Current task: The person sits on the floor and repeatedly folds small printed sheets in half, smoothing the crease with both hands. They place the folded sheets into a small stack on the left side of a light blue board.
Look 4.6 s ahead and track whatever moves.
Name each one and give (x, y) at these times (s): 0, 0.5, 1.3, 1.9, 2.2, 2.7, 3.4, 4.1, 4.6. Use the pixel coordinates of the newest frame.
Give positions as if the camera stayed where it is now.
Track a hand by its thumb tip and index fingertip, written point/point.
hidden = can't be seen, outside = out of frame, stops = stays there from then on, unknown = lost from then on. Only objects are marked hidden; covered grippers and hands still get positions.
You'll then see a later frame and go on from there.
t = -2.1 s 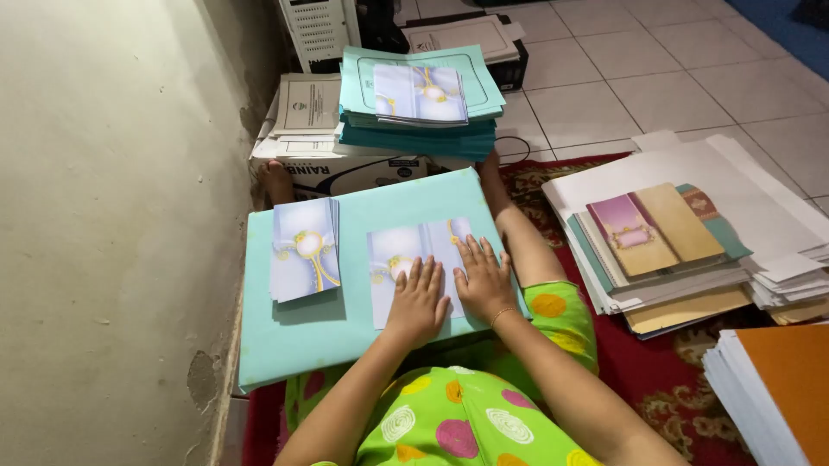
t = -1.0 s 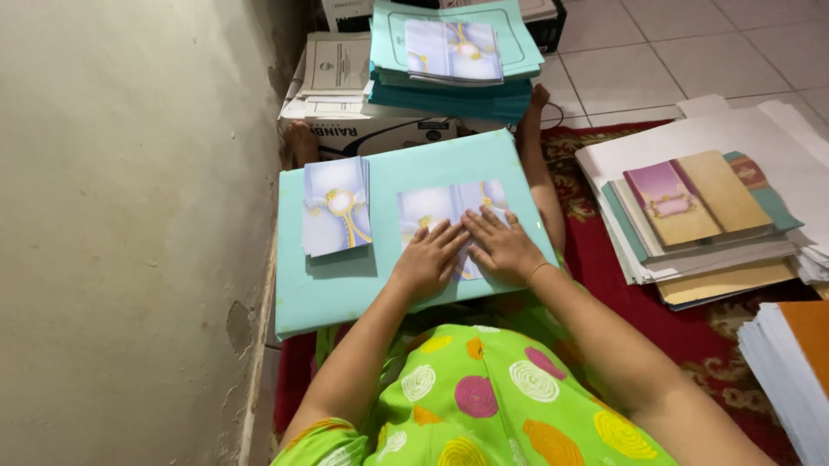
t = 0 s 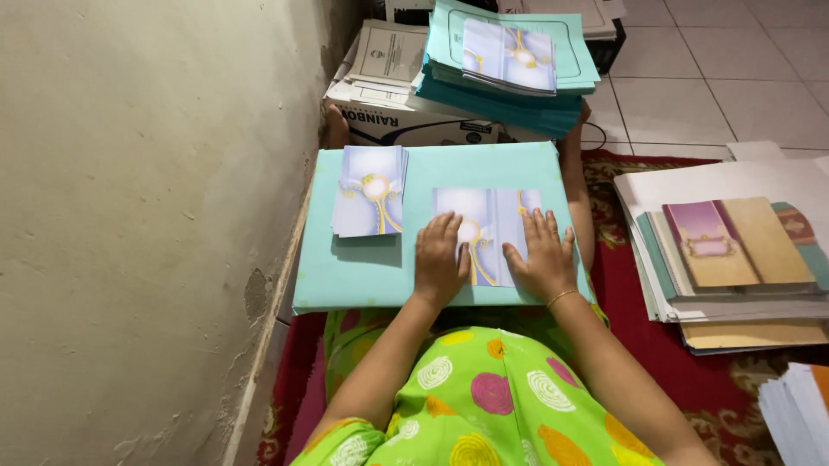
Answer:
lavender card with gold ornament: (369, 190) (388, 212) (476, 233) (449, 241) (480, 223) (497, 233) (490, 236) stops
left hand: (465, 246)/(460, 215) (383, 266)/(387, 245) (449, 262)/(450, 246) (463, 271)/(470, 252) (460, 273)/(455, 247) (460, 285)/(439, 253) (483, 239)/(464, 210) stops
right hand: (502, 245)/(524, 215) (512, 242)/(513, 228) (493, 264)/(502, 241) (481, 269)/(491, 266) (506, 251)/(524, 235) (522, 263)/(536, 231) (516, 266)/(526, 238) (483, 262)/(485, 231) (483, 235)/(487, 206)

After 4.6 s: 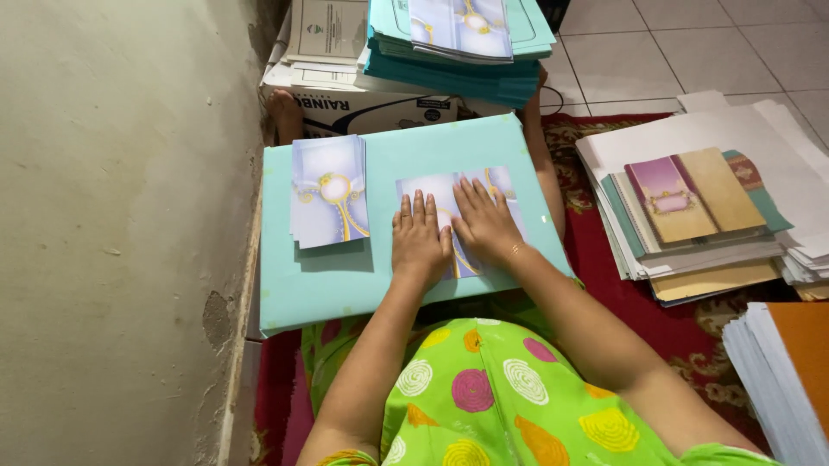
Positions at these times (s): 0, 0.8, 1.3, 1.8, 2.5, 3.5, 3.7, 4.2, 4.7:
right hand: (453, 219)/(453, 189) (474, 274)/(468, 239) (470, 266)/(465, 232) (463, 259)/(461, 226) (465, 267)/(461, 234) (526, 279)/(523, 244) (484, 281)/(475, 247) (462, 240)/(461, 208) (452, 205)/(457, 176)

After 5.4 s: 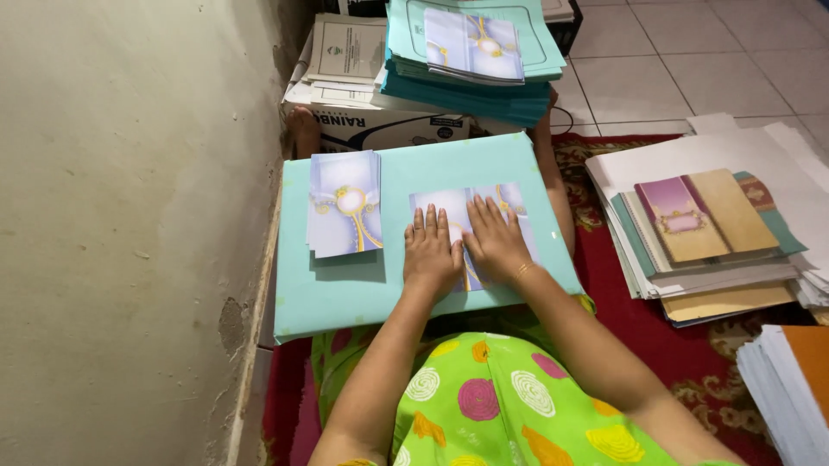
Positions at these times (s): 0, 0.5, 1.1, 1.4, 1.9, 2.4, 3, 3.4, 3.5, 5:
left hand: (460, 242)/(442, 213) (458, 241)/(441, 213) (460, 241)/(442, 213) (460, 241)/(442, 213) (460, 240)/(442, 213) (460, 241)/(442, 213) (458, 239)/(442, 212) (460, 239)/(442, 211) (460, 239)/(442, 211) (488, 212)/(474, 184)
right hand: (465, 233)/(469, 205) (534, 294)/(534, 261) (458, 209)/(461, 184) (475, 278)/(474, 246) (476, 268)/(479, 236) (462, 229)/(469, 200) (511, 296)/(512, 263) (493, 211)/(500, 185) (497, 214)/(504, 189) (503, 223)/(503, 198)

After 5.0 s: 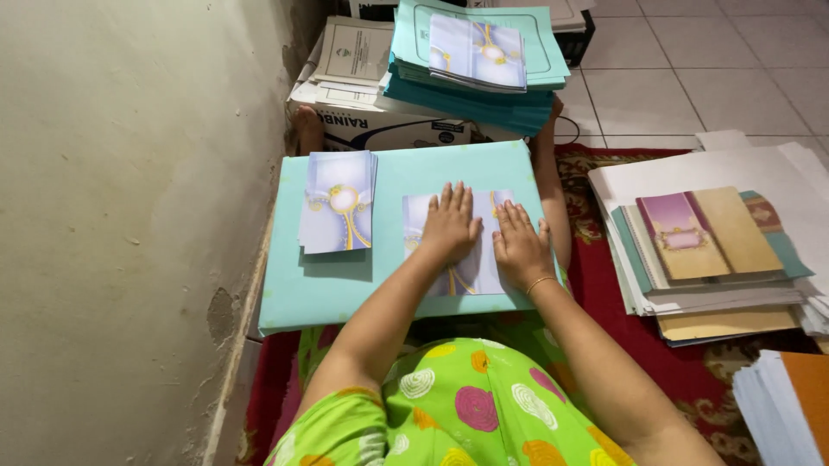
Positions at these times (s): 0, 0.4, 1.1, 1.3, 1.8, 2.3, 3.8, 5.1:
left hand: (481, 219)/(469, 191) (467, 315)/(468, 275) (479, 224)/(470, 196) (485, 263)/(483, 226) (482, 238)/(470, 205) (482, 224)/(471, 196) (486, 262)/(483, 226) (435, 289)/(419, 253)

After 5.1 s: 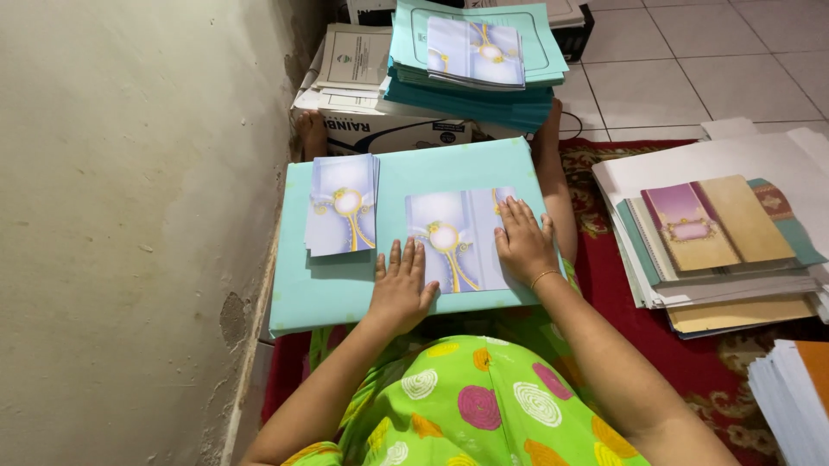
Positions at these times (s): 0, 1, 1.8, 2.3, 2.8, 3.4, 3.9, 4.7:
left hand: (437, 282)/(420, 248) (483, 256)/(487, 221) (494, 241)/(486, 210) (444, 281)/(422, 248) (486, 223)/(476, 197) (487, 236)/(475, 206) (490, 219)/(477, 191) (475, 273)/(461, 238)

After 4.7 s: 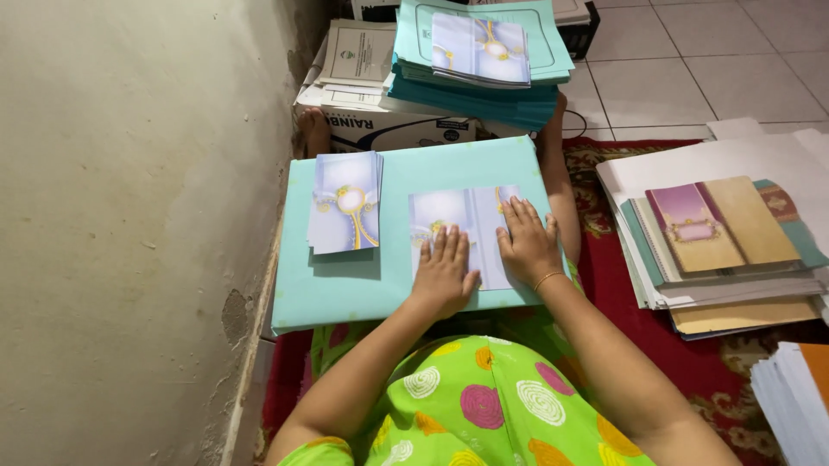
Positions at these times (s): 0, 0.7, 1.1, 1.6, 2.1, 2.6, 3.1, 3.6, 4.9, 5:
lavender card with gold ornament: (345, 202) (345, 202) (345, 202) (345, 202) (375, 217) (461, 235) (481, 244) (481, 236) (472, 242) (472, 242)
left hand: (480, 271)/(465, 236) (470, 246)/(440, 213) (471, 250)/(465, 219) (398, 244)/(370, 208) (378, 269)/(382, 246) (436, 277)/(407, 248) (459, 277)/(442, 254) (431, 265)/(415, 245) (460, 242)/(442, 214) (459, 240)/(442, 213)
right hand: (499, 229)/(502, 205) (482, 241)/(499, 216) (473, 250)/(471, 221) (479, 247)/(482, 219) (446, 252)/(443, 230) (484, 255)/(480, 236) (486, 293)/(477, 270) (526, 256)/(549, 223) (461, 215)/(469, 189) (463, 234)/(469, 204)

